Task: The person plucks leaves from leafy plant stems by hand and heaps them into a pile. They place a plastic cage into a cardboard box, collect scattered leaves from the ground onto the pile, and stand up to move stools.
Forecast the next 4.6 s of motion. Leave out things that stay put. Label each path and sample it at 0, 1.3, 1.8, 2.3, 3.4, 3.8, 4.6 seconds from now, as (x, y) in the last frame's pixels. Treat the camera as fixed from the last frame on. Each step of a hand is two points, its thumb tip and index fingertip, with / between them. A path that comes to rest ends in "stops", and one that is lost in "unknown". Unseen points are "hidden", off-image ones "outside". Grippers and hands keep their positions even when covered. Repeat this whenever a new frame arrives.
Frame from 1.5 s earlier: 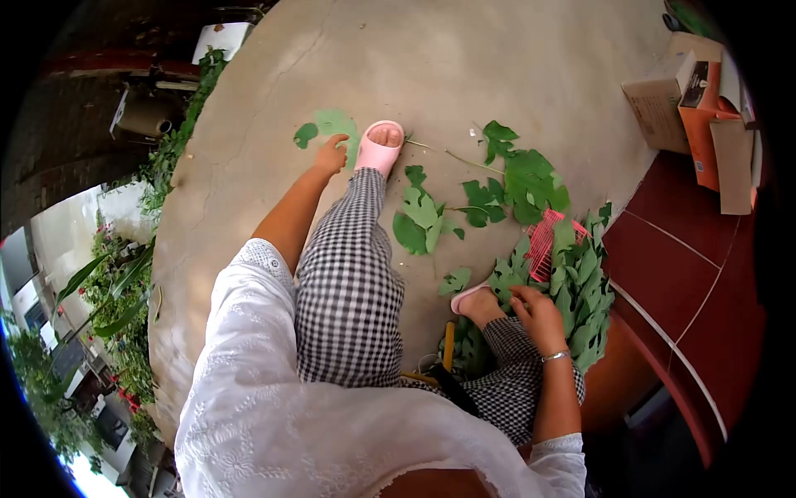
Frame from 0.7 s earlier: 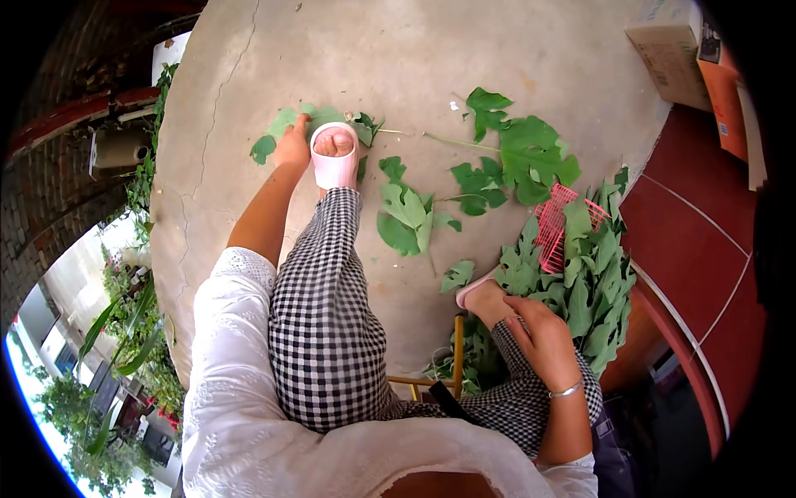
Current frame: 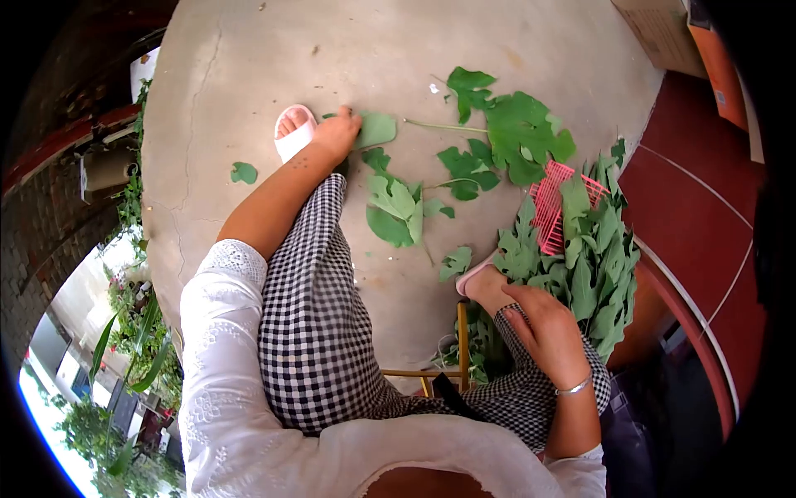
pink plastic cage: (556, 203) (556, 203) (556, 203) (556, 203) (556, 203) (556, 203) (580, 175)
handful of loose green leaves: (371, 128) (486, 141) (492, 120) (526, 186) (637, 419) hidden hidden
left hand: (347, 131)/(349, 127) (464, 174)/(492, 160) (461, 113)/(464, 84) (511, 193)/(513, 180) (610, 441)/(612, 409) (583, 241)/(580, 233) (580, 202)/(575, 200)
right hand: (513, 316)/(516, 292) (526, 336)/(532, 310) (531, 334)/(537, 309) (537, 369)/(539, 351) (611, 420)/(628, 416) (555, 342)/(570, 334) (555, 343)/(570, 336)

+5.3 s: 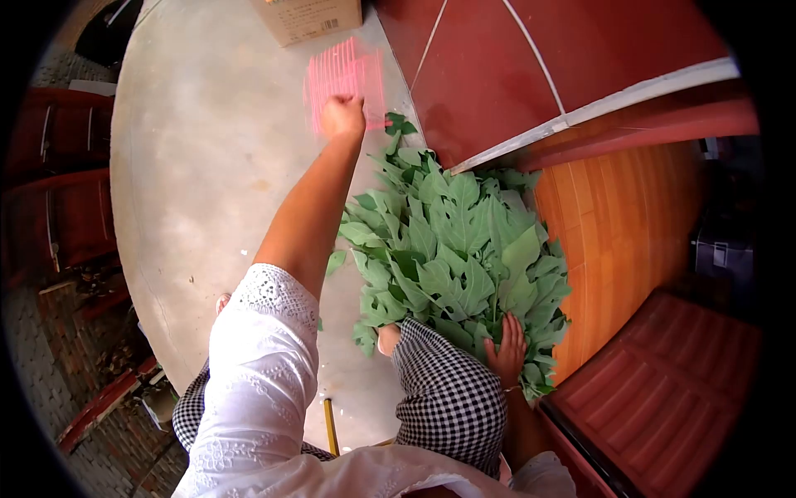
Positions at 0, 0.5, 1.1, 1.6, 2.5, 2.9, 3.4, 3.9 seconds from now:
pink plastic cage: (345, 85) (377, 71) (377, 71) (377, 71) (377, 71) (375, 67) (370, 61) (322, 111)
left hand: (362, 99)/(348, 100) (387, 175)/(378, 168) (369, 352)/(369, 344) (350, 411)/(350, 391) (241, 362)/(251, 349) (216, 354)/(229, 351) (216, 345)/(232, 344) (210, 352)/(227, 349)
right hand: (489, 340)/(506, 317) (488, 339)/(504, 317) (487, 345)/(506, 320) (504, 381)/(528, 352) (371, 128)/(375, 134) (373, 88)/(380, 96) (357, 80)/(366, 88) (342, 114)/(349, 124)

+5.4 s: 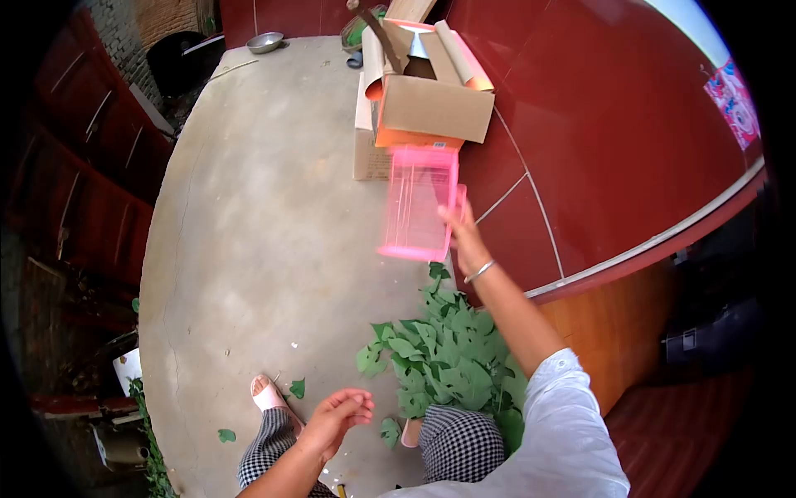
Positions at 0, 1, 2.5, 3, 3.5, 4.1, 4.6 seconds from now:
pink plastic cage: (420, 203) (413, 56) stops
large pile of green leaves: (450, 352) (450, 352) (445, 382) (461, 382) (471, 323) (356, 242) (374, 243)
left hand: (360, 397)/(368, 397) (375, 394)/(382, 395) (478, 406)/(448, 411) (476, 409)/(461, 411) (458, 387)/(456, 380) (348, 259)/(319, 233) (389, 260)/(379, 254)
right hand: (440, 210)/(452, 192) (490, 371)/(491, 360) (516, 384)/(519, 383) (527, 385)/(528, 384) (570, 342)/(565, 332) (525, 182)/(489, 169) (439, 229)/(434, 242)

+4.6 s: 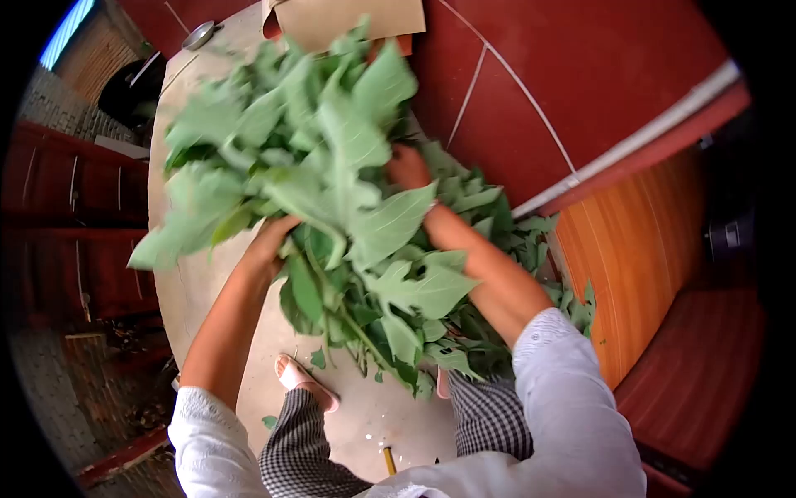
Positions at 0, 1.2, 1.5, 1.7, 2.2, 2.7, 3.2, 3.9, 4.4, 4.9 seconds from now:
large pile of green leaves: (317, 187) (399, 201) (383, 205) stops
leafy plant stem: hidden hidden (540, 309) (540, 309) (540, 309) (520, 324) (589, 361) (683, 320) hidden (35, 321)
long leafy plant stem: hidden hidden (498, 342) (498, 342) (498, 342) (497, 351) (561, 406) (584, 478) hidden (239, 441)
left hand: (303, 211)/(305, 204) (398, 176)/(385, 158) (366, 197)/(344, 175) (367, 249)/(342, 218) (376, 397)/(376, 392) (379, 410)/(380, 407) (388, 424)/(389, 415) (366, 438)/(368, 425) outside (207, 397)/(218, 402)
right hand: (369, 145)/(381, 162) (427, 212)/(433, 200) (452, 258)/(464, 230) (488, 349)/(502, 322) (536, 320)/(558, 315) (515, 350)/(518, 353) (584, 392)/(590, 391) (660, 430)/(670, 406) unknown

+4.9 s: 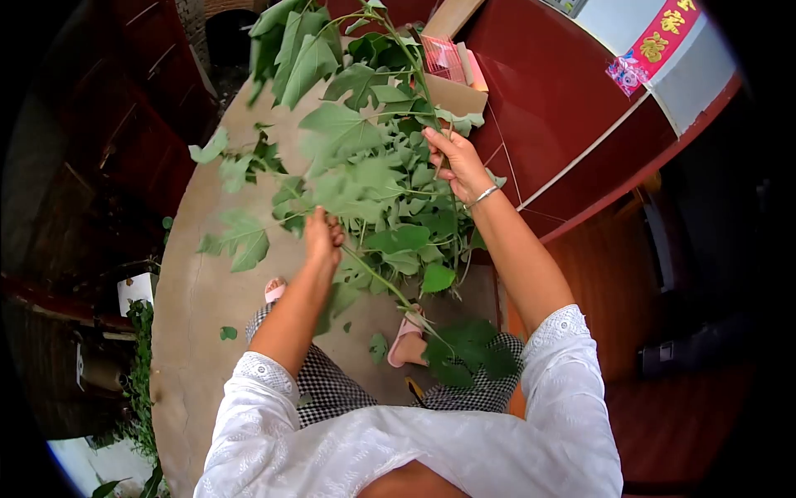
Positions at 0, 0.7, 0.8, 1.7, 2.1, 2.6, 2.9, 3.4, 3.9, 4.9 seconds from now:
leafy plant stem: (404, 87) (416, 170) (412, 182) (445, 258) (462, 268) (399, 276) (159, 218) (368, 224) (363, 269) (434, 210)
long leafy plant stem: (330, 237) (310, 291) stops
left hand: (320, 206)/(322, 214) (399, 206)/(399, 182) (412, 210)/(413, 194) (474, 242)/(472, 236) (484, 294)/(474, 292) (424, 368)/(417, 366) (224, 302)/(227, 280) (416, 367)/(419, 360) (411, 361)/(421, 357) (383, 352)/(384, 352)
right hand: (430, 130)/(430, 141) (433, 198)/(432, 197) (436, 211)/(433, 205) (525, 217)/(500, 246) (549, 194)/(530, 212) (566, 196)/(548, 206) (618, 207)/(609, 209) (527, 158)/(505, 180) (390, 232)/(388, 215) (372, 316)/(367, 297)

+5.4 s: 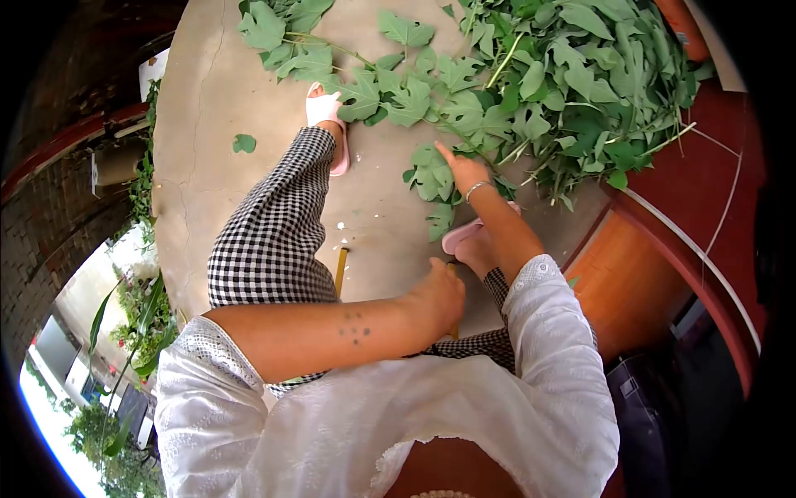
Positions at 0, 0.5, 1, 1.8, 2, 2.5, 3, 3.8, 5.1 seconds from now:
long leafy plant stem: (371, 75) (371, 75) (371, 75) (380, 78) (407, 85) (566, 296) (608, 444) (475, 431) (551, 388)
left hand: (430, 313)/(442, 297) (427, 322)/(439, 308) (442, 317)/(448, 308) (463, 288)/(469, 276) (523, 219)/(531, 206) (549, 386)/(564, 380) unknown
right hand: (462, 170)/(443, 141) (449, 198)/(433, 179) (682, 122)/(720, 128) (430, 122)/(438, 123) (493, 151)/(500, 146) (603, 377)/(613, 369) outside outside outside/(634, 490)

